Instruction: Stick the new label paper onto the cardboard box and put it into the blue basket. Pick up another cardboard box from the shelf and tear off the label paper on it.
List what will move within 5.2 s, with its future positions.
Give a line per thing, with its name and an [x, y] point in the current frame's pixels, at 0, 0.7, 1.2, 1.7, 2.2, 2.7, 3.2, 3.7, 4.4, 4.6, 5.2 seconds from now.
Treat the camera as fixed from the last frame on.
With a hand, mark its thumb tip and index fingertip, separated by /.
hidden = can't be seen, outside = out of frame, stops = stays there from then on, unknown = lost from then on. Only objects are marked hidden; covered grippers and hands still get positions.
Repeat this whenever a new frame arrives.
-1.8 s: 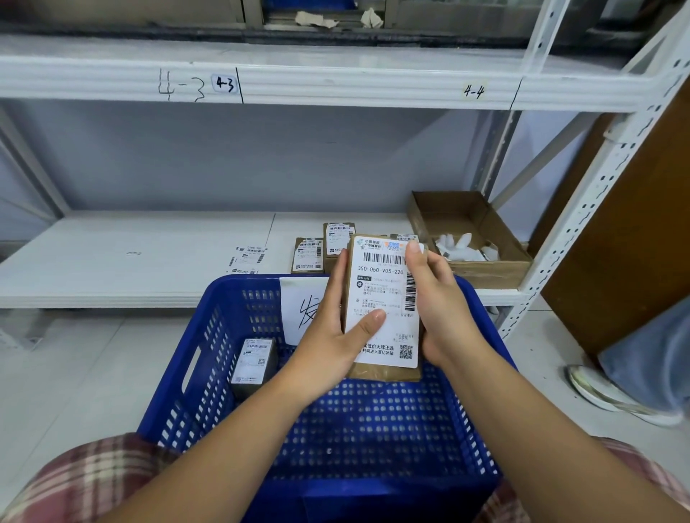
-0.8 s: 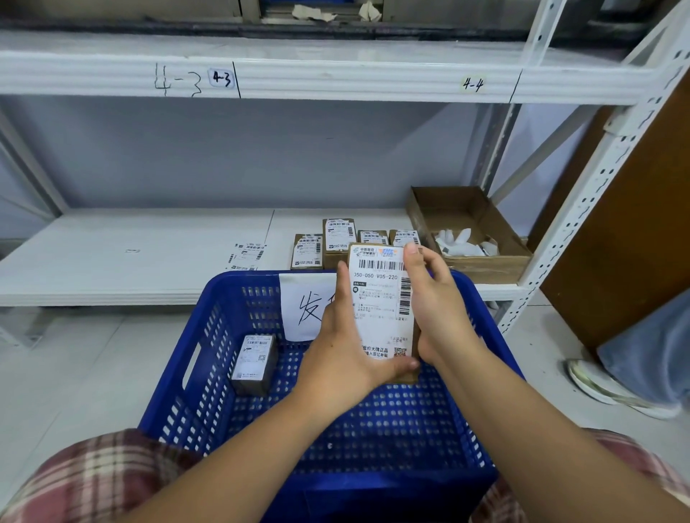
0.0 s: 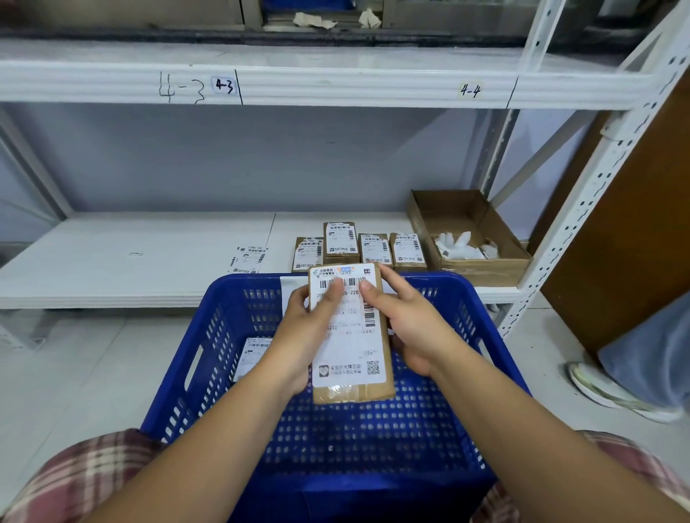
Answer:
small labeled cardboard box: [351, 333] [375, 294] [362, 266] [355, 267] [346, 300] [333, 356] [307, 380] [292, 368] [289, 370] [289, 368] [291, 377]
left hand: [344, 277]/[334, 284] [346, 295]/[361, 306] [321, 272]/[342, 278] [325, 280]/[339, 291] [326, 310]/[335, 318] [321, 363]/[319, 364] [291, 381]/[291, 380] [291, 385]/[281, 366] [277, 391]/[271, 379] [286, 375]/[282, 368] [311, 266]/[319, 267]
right hand: [356, 282]/[361, 259] [404, 250]/[404, 244] [374, 274]/[363, 270] [366, 284]/[357, 274] [352, 321]/[348, 314] [336, 374]/[347, 361] [315, 392]/[319, 383] [296, 392]/[296, 374] [305, 388]/[301, 372] [320, 366]/[312, 364] [318, 254]/[345, 230]

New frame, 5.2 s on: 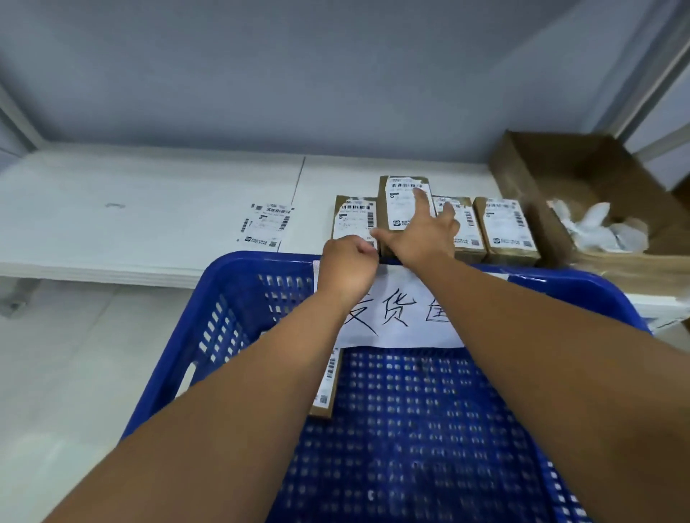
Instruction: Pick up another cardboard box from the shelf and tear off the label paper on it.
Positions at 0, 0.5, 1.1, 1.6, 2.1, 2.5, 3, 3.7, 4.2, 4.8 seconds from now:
cardboard box with handwritten numbers: [405, 209] [412, 194] [499, 328] [637, 494] [623, 521] [611, 521] outside outside outside outside
old white shipping label: [408, 202] [416, 190] [504, 311] [654, 502] outside outside outside outside outside outside
left hand: [365, 249]/[380, 253] [373, 197]/[358, 205] [456, 291]/[420, 218] [600, 354]/[643, 290] [559, 302]/[635, 319] [538, 322]/[577, 326] [665, 387]/outside outside unknown
right hand: [374, 228]/[419, 189] [388, 235]/[436, 180] [623, 252]/[572, 241] [646, 403]/[601, 327] [689, 376]/[616, 332] outside/[605, 332] outside/[667, 294] [677, 410]/[579, 380] [654, 402]/[602, 398] outside/[635, 395]

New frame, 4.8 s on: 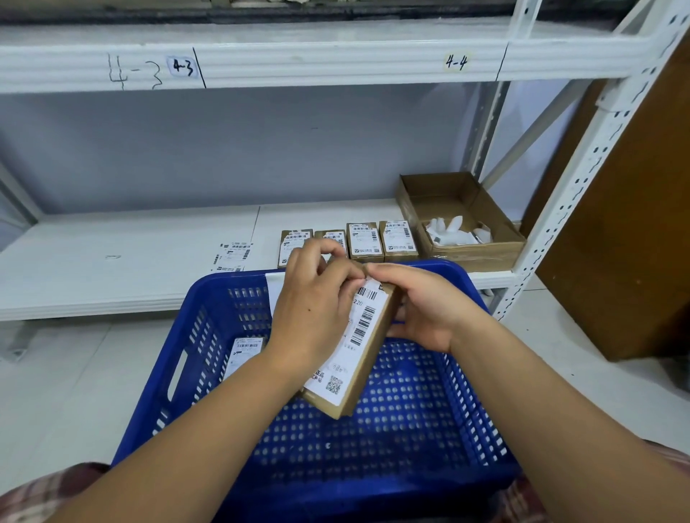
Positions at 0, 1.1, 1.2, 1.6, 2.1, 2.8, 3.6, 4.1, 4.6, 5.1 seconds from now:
cardboard box with handwritten numbers: [347, 341] [350, 316] [348, 308] [350, 298] [347, 318] [353, 303] [352, 289] [348, 292] [328, 274] [347, 316]
old white shipping label: [347, 340] [348, 315] [346, 309] [345, 300] [346, 315] [353, 303] [357, 287] [327, 297] [303, 288] [323, 313]
left hand: [358, 274]/[354, 276] [355, 269]/[358, 270] [354, 270]/[361, 262] [349, 260]/[328, 215] [348, 274]/[348, 277] [342, 293]/[353, 281] [347, 280]/[356, 272] [307, 247]/[299, 257] [295, 242]/[297, 263] [343, 280]/[332, 293]
right hand: [362, 268]/[352, 274] [375, 253]/[365, 262] [377, 248]/[366, 257] [385, 244]/[374, 249] [357, 263]/[353, 265] [368, 254]/[378, 252] [380, 248]/[381, 254] [345, 269]/[378, 253] [324, 304]/[362, 266] [332, 300]/[358, 227]

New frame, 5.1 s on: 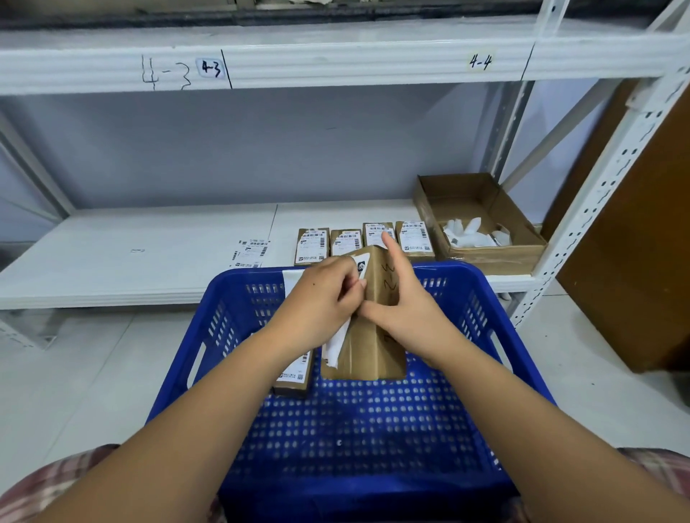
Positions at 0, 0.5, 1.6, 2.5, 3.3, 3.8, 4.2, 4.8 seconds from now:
cardboard box with handwritten numbers: [364, 314] [360, 316] [365, 308] [358, 316] [358, 312] [355, 322] [348, 323] [342, 327]
old white shipping label: [341, 310] [341, 310] [346, 291] [337, 307] [336, 302] [343, 310] [337, 307] [345, 285]
left hand: [361, 278]/[350, 291] [361, 272]/[352, 289] [376, 260]/[354, 268] [352, 251]/[346, 267] [343, 250]/[327, 270] [359, 267]/[352, 280] [363, 267]/[381, 273] [369, 282]/[357, 288]
right hand: [350, 297]/[377, 226] [357, 297]/[379, 242] [354, 283]/[388, 233] [361, 272]/[389, 248] [365, 270]/[383, 248] [371, 290]/[385, 277] [364, 283]/[378, 274] [371, 265]/[373, 280]

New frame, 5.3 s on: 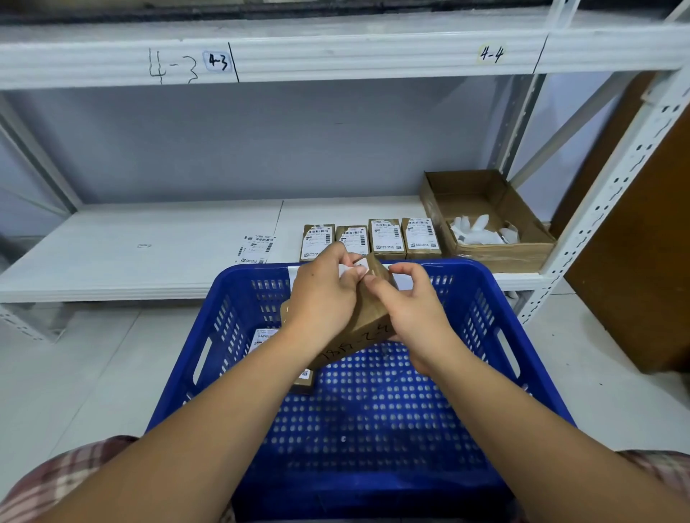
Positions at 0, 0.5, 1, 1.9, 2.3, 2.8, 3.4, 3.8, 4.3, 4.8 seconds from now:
cardboard box with handwritten numbers: [345, 313] [344, 300] [350, 300] [353, 297] [353, 296] [356, 291] [363, 275] [381, 270] [381, 263] [369, 282]
old white shipping label: [350, 271] [346, 267] [344, 273] [333, 280] [327, 280] [322, 276] [312, 266] [335, 241] [350, 231] [329, 232]
left hand: [357, 260]/[354, 272] [353, 245]/[348, 259] [350, 244]/[343, 271] [333, 237]/[323, 259] [323, 236]/[317, 257] [303, 233]/[304, 251] [289, 243]/[291, 245] [276, 231]/[312, 243] [358, 255]/[343, 239] [319, 244]/[316, 249]
right hand: [360, 271]/[379, 267] [368, 267]/[387, 254] [368, 268]/[391, 251] [376, 263]/[393, 247] [377, 261]/[391, 248] [386, 256]/[397, 245] [401, 244]/[411, 234] [422, 240]/[435, 235] [417, 240]/[439, 239] [386, 263]/[406, 247]

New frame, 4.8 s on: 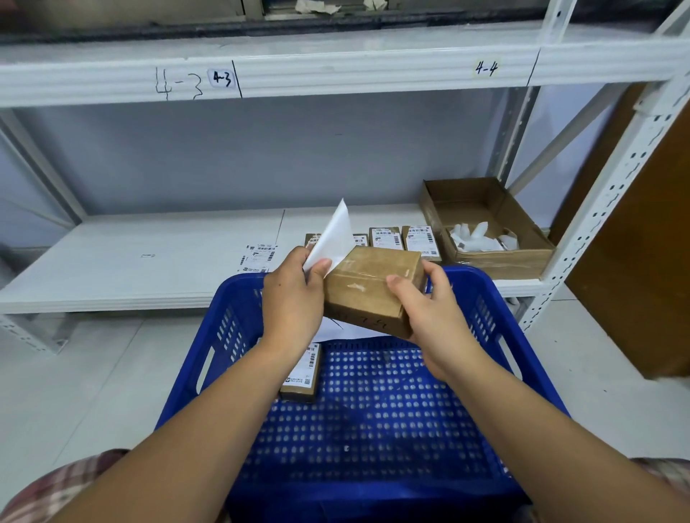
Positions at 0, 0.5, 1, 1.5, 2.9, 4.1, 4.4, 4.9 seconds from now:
cardboard box with handwritten numbers: [371, 290] [373, 287] [372, 280] [374, 276] [375, 277] [362, 273] [366, 267] [374, 270]
old white shipping label: [331, 242] [324, 241] [308, 236] [294, 237] [312, 255] [280, 243] [264, 232] [276, 243]
left hand: [321, 253]/[318, 259] [313, 249]/[305, 267] [294, 240]/[295, 255] [272, 241]/[291, 243] [336, 246]/[299, 267] [284, 229]/[289, 234] [268, 218]/[273, 211] [283, 232]/[292, 239]
right hand: [387, 272]/[407, 256] [391, 267]/[400, 252] [404, 260]/[405, 245] [415, 256]/[406, 251] [405, 264]/[413, 234] [393, 269]/[405, 237] [402, 265]/[414, 235] [408, 265]/[426, 238]

